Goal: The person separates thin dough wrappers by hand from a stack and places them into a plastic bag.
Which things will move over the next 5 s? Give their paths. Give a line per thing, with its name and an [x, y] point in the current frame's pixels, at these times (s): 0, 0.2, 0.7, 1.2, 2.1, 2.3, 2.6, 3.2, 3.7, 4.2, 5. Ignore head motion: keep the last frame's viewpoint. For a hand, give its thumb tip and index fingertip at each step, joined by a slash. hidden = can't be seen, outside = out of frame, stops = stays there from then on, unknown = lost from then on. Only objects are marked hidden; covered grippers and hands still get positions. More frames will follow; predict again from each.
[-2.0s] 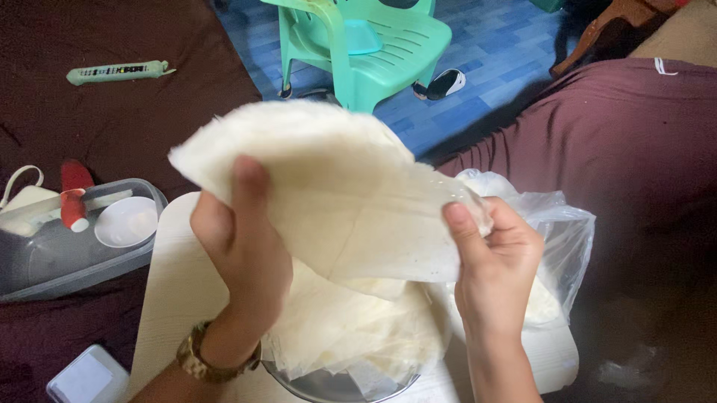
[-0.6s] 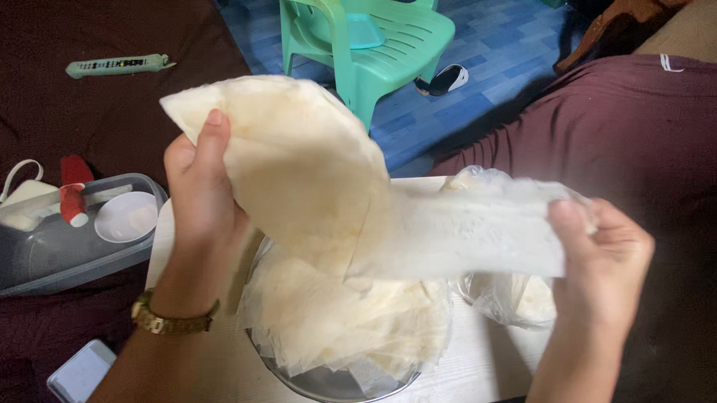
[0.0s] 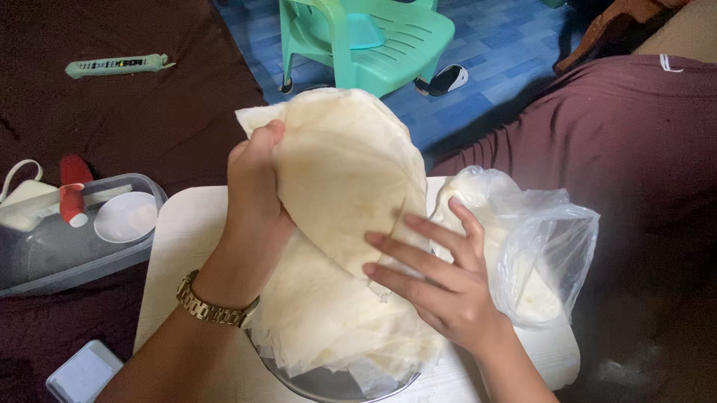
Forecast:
stack of half-round dough wrappers: [345, 179] [343, 188] [313, 220] [259, 221] [226, 206] [245, 209] [319, 211] [388, 200] [385, 216] [382, 206] [344, 200]
thin translucent dough wrapper: [403, 252] [403, 255] [455, 268] [501, 246] [357, 272] [360, 268] [369, 290] hidden hidden hidden hidden
thin translucent dough wrapper: hidden hidden hidden hidden hidden hidden hidden hidden [406, 247] [411, 254] [427, 283]
left hand: [276, 124]/[308, 127] [282, 129]/[312, 133] [289, 131]/[322, 148] [243, 136]/[269, 142] [195, 117]/[224, 117] [219, 127]/[244, 130] [281, 145]/[302, 158] [340, 195]/[369, 235] [345, 201]/[389, 208] [366, 214]/[378, 211] [283, 152]/[310, 157]
right hand: [384, 276]/[368, 264] [393, 298]/[381, 296] [535, 268]/[532, 275] [537, 193]/[536, 193] [380, 258]/[384, 250] [391, 238]/[399, 235] [408, 231]/[424, 209] [366, 251]/[423, 183] [414, 239]/[432, 230] [408, 253]/[383, 230] [562, 383]/[531, 372]

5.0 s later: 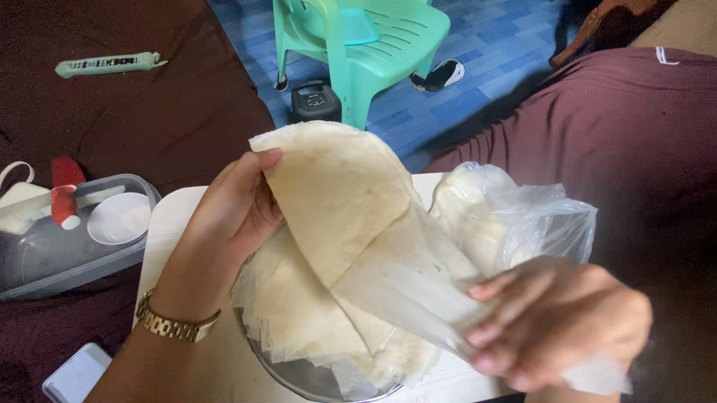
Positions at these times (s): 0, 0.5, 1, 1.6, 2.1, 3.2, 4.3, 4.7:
stack of half-round dough wrappers: [336, 201] [320, 186] [246, 157] [158, 143] [231, 342] [200, 303] [321, 251] [321, 243]
thin translucent dough wrapper: [420, 285] [465, 276] [640, 341] [384, 219] [400, 219] [340, 264] hidden hidden
left hand: [272, 153]/[301, 157] [247, 149]/[278, 144] [167, 114]/[203, 103] [19, 96]/[91, 70] [307, 255]/[317, 212] [265, 248]/[258, 246] [329, 184]/[320, 185] [341, 184]/[322, 188]
right hand: [556, 389]/[525, 378] [681, 372]/[647, 380] outside/[695, 308] [405, 180]/[383, 164] [431, 141]/[424, 129] [405, 189]/[396, 182] [375, 245]/[369, 205] [369, 249]/[368, 205]

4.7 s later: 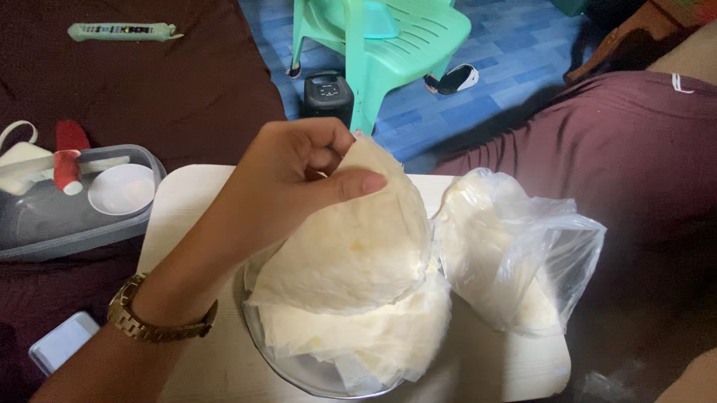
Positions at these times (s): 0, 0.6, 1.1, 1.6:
stack of half-round dough wrappers: [350, 237] [364, 222] [368, 241] [350, 232]
left hand: [376, 181]/[355, 182] [361, 142]/[347, 182] [384, 181]/[378, 201] [373, 138]/[359, 171]
right hand: [397, 248]/[403, 205] [391, 253]/[405, 209] [384, 228]/[410, 184] [370, 184]/[390, 171]

